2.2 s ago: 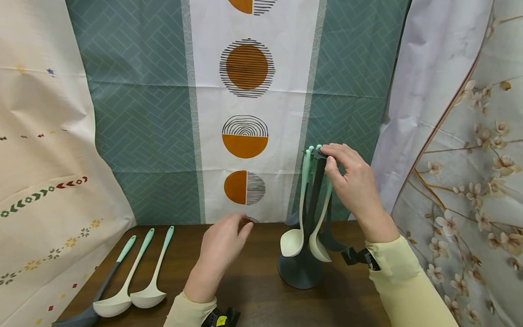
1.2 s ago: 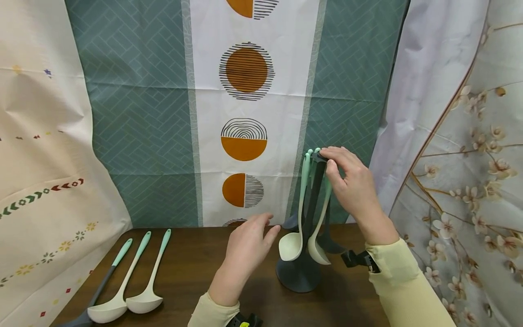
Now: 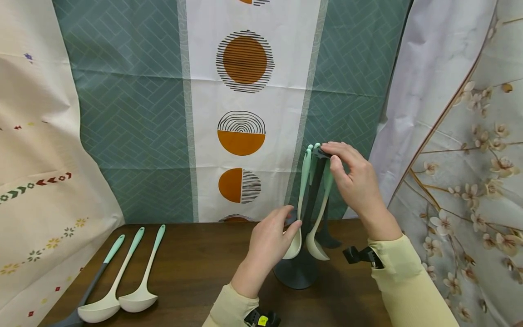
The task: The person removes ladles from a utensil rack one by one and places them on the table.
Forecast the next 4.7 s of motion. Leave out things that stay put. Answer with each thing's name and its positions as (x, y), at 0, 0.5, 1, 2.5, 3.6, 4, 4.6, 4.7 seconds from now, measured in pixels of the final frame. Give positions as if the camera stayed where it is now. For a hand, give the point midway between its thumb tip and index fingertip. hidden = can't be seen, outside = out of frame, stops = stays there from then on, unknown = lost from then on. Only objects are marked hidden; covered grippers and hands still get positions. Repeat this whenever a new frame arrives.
left hand: (295, 217) (298, 217) (298, 219) (298, 228) (299, 231) stops

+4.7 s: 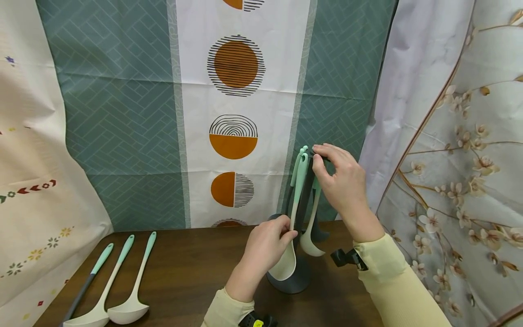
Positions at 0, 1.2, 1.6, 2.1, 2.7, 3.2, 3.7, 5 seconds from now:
cream ladle with mint handle: (293, 221) (290, 218) (290, 219) (287, 217) (285, 217) (283, 216) (281, 215) (261, 221)
left hand: (291, 235) (289, 234) (288, 234) (285, 233) (284, 231) (283, 230) (281, 230) (260, 235)

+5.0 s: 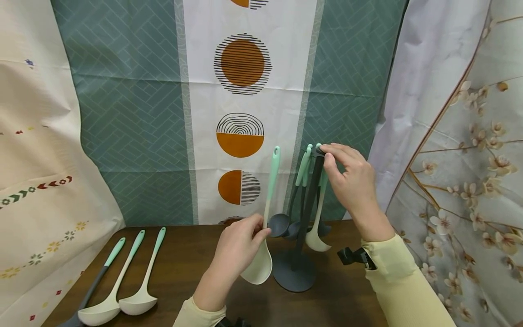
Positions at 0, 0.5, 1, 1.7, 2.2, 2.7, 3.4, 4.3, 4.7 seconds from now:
cream ladle with mint handle: (266, 220) (246, 226) (233, 229) (222, 231) (215, 237) (211, 240) (205, 245) (196, 251) (193, 253)
left hand: (265, 234) (245, 239) (232, 241) (221, 243) (212, 246) (208, 248) (202, 253) (192, 257) (190, 259)

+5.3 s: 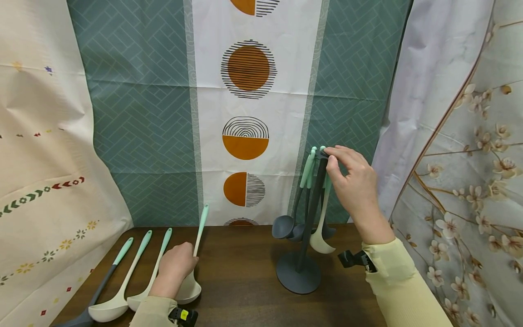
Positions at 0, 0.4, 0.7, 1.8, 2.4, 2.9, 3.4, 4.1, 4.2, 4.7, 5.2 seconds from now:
cream ladle with mint handle: (195, 255) (193, 256) (192, 257) (185, 262) (183, 263) stops
left hand: (192, 262) (189, 262) (188, 263) (182, 267) (180, 268) (177, 269) (176, 269) (177, 268) (177, 266) (181, 253) (189, 247)

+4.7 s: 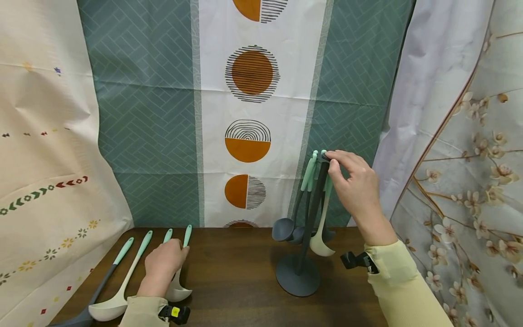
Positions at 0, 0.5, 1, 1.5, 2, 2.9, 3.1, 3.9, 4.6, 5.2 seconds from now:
left hand: (182, 253) (190, 247) (206, 239) (224, 230) (240, 226) (270, 222) (276, 224) (291, 222) (295, 223) (296, 224)

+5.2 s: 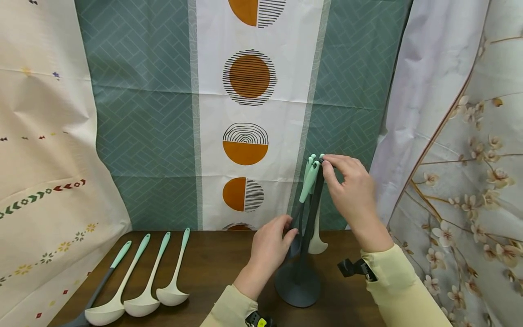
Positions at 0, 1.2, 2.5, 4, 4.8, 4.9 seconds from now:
dark gray ladle with mint handle: (300, 208) (298, 217) (275, 226) (236, 237) (223, 244) (221, 244)
left hand: (293, 228) (293, 234) (273, 241) (233, 247) (219, 253) (217, 254)

